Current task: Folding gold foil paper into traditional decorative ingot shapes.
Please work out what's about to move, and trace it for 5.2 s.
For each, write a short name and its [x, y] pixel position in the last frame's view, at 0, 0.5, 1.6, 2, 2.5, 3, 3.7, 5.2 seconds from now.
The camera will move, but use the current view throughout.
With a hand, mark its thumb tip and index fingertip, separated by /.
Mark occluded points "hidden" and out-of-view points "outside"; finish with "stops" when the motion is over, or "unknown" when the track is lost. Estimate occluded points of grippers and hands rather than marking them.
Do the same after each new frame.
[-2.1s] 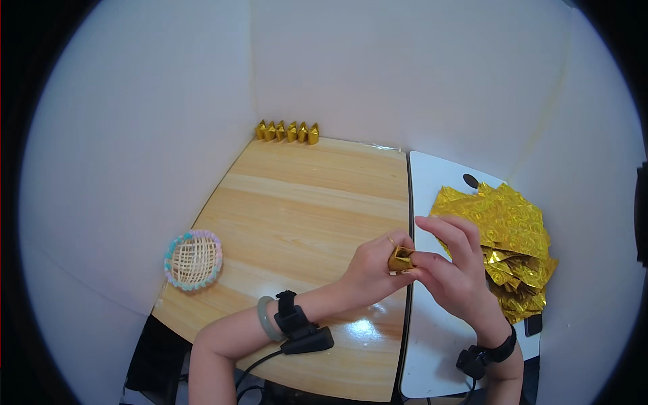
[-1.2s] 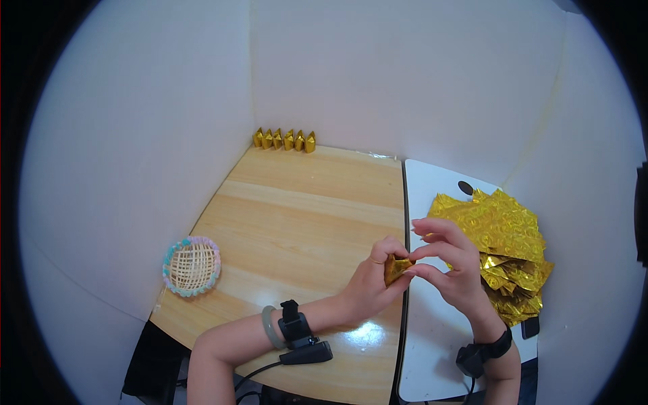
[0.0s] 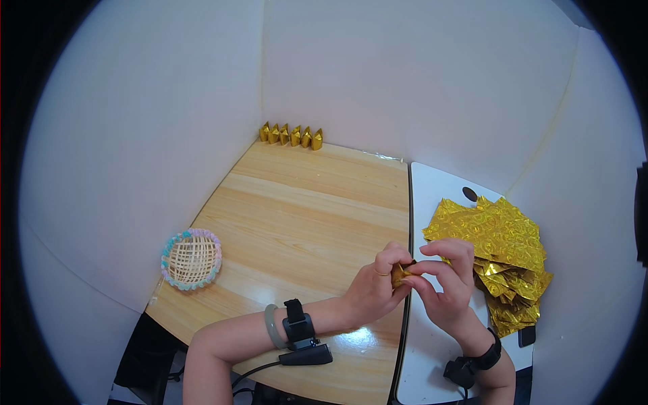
gold foil paper sheet: [401, 274] [403, 276] [403, 276] [404, 279] [404, 291] [407, 280] [413, 214] [409, 260]
left hand: [413, 282]/[405, 257] [417, 287]/[405, 255] [417, 294]/[418, 273] [412, 297]/[415, 285] [411, 309]/[418, 297] [416, 303]/[426, 286] [389, 227]/[380, 205] [413, 275]/[416, 250]
right hand: [405, 279]/[417, 269] [401, 285]/[415, 275] [409, 286]/[412, 250] [415, 288]/[416, 258] [422, 302]/[429, 283] [433, 272]/[439, 263] [448, 226]/[458, 205] [456, 252]/[458, 238]

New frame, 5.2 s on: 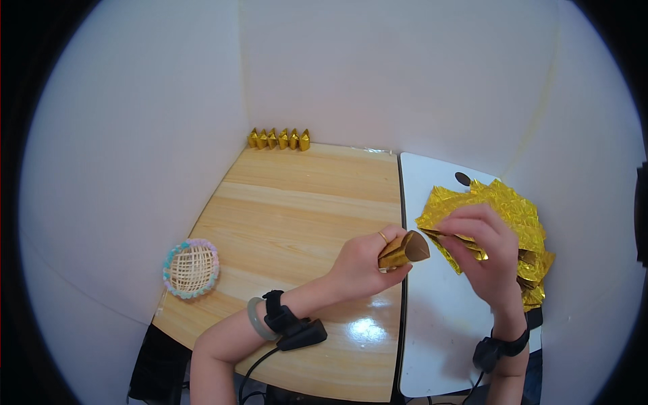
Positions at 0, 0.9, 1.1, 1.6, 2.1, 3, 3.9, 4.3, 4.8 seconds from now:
gold foil paper sheet: [401, 252] [406, 263] [407, 268] [417, 234] [420, 209] [397, 242] [407, 206] [409, 224] [368, 249]
left hand: [407, 267]/[407, 242] [405, 272]/[412, 251] [404, 279]/[412, 254] [407, 258]/[396, 212] [367, 208]/[367, 190] [412, 256]/[401, 220] [376, 206]/[357, 181] [361, 209]/[368, 198] [340, 244]/[349, 217]
right hand: [446, 239]/[445, 226] [428, 258]/[435, 251] [424, 260]/[429, 248] [452, 219]/[450, 214] [473, 204]/[472, 198] [413, 259]/[403, 254] [445, 214]/[431, 209] [448, 213]/[440, 202] [399, 259]/[396, 243]

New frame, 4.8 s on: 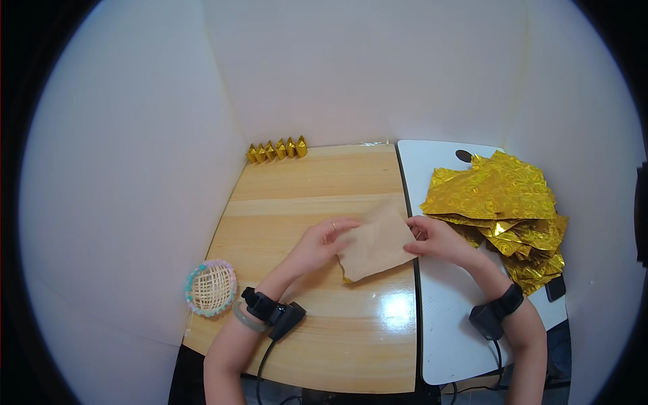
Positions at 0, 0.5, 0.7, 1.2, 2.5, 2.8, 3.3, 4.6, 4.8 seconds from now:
gold foil paper sheet: [377, 243] [364, 261] [363, 263] [362, 258] [364, 238] [366, 239] [365, 241] [366, 243] [365, 249]
left hand: [347, 242]/[353, 215] [343, 295]/[348, 231] [330, 297]/[334, 230] [358, 285]/[367, 238] [335, 241]/[336, 236] [339, 251]/[336, 220] [345, 261]/[350, 236] [337, 237]/[341, 234] [337, 236]/[342, 237]
right hand: [408, 248]/[404, 233] [383, 294]/[378, 247] [384, 295]/[382, 243] [383, 291]/[381, 237] [395, 249]/[396, 211] [398, 249]/[396, 210] [391, 254]/[390, 231] [396, 235]/[395, 215] [393, 241]/[391, 240]

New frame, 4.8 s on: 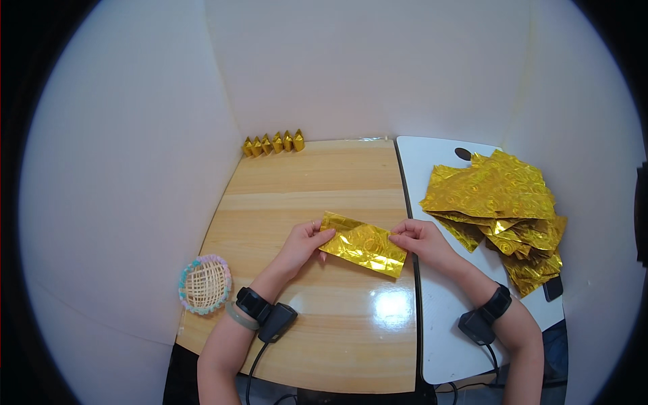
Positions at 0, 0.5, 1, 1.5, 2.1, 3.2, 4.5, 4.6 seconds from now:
gold foil paper sheet: [363, 245] [350, 245] [348, 271] [364, 251] [355, 243] [353, 242] [355, 275] [356, 276]
left hand: [335, 232]/[339, 233] [337, 237]/[344, 227] [350, 266]/[362, 241] [348, 263]/[360, 251] [350, 268]/[348, 261] [342, 257]/[347, 257] [339, 263]/[342, 269] [340, 263]/[343, 268]
right hand: [392, 238]/[390, 237] [384, 254]/[383, 252] [391, 261]/[381, 252] [387, 269]/[384, 260] [389, 265]/[382, 254] [386, 272]/[376, 262] [403, 254]/[385, 245] [403, 253]/[385, 244]

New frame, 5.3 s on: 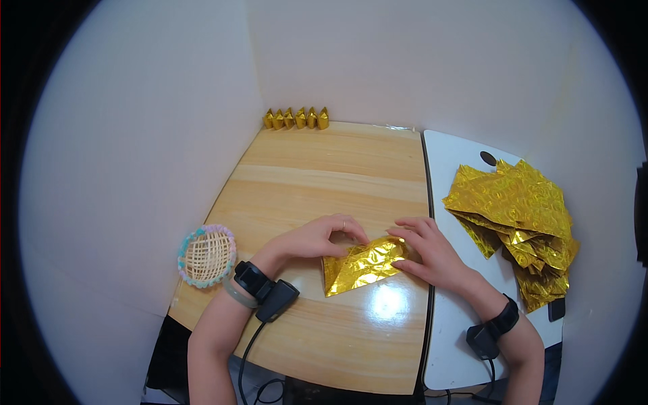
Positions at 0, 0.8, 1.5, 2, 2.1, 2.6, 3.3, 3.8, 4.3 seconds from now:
gold foil paper sheet: [367, 265] [365, 268] [367, 266] [379, 257] [380, 257] [374, 254] [389, 249] [391, 251] [385, 251]
left hand: [348, 259]/[364, 247] [347, 246]/[365, 243] [351, 228]/[366, 239] [350, 233]/[357, 236] [358, 240]/[362, 236] [352, 230]/[351, 233] [341, 227]/[360, 226] [342, 234]/[357, 239] [356, 240]/[367, 217]
right hand: [397, 262]/[396, 234] [395, 275]/[388, 249] [400, 259]/[394, 247] [411, 234]/[407, 228] [413, 232]/[409, 225] [411, 234]/[407, 227] [426, 226]/[417, 221] [428, 229]/[423, 225] [408, 237]/[410, 212]

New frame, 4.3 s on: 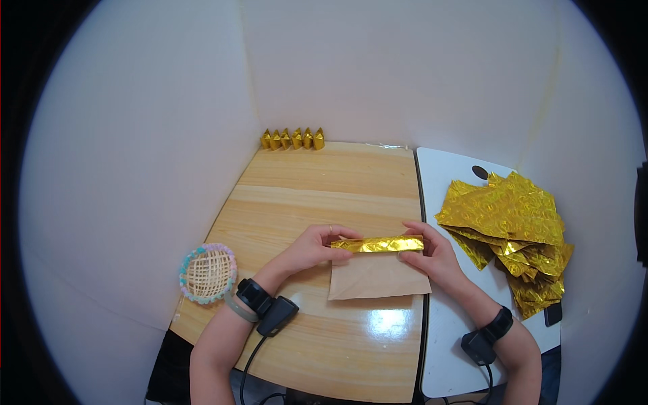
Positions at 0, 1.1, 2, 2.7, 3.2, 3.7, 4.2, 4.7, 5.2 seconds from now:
gold foil paper sheet: [379, 267] [370, 233] [361, 251] [374, 266] [374, 252] [378, 255] [375, 244] [371, 242] [377, 244]
left hand: [350, 257]/[361, 235] [329, 225]/[328, 213] [310, 202]/[333, 212] [346, 244]/[343, 246] [347, 250]/[354, 243] [334, 241]/[353, 244] [336, 244]/[347, 244] [351, 261]/[366, 259] [354, 270]/[372, 262]
right hand: [401, 253]/[403, 229] [407, 239]/[407, 225] [411, 247]/[403, 240] [412, 240]/[407, 230] [417, 240]/[413, 234] [424, 243]/[412, 242] [412, 254]/[405, 247] [398, 267]/[392, 255] [404, 259]/[402, 237]

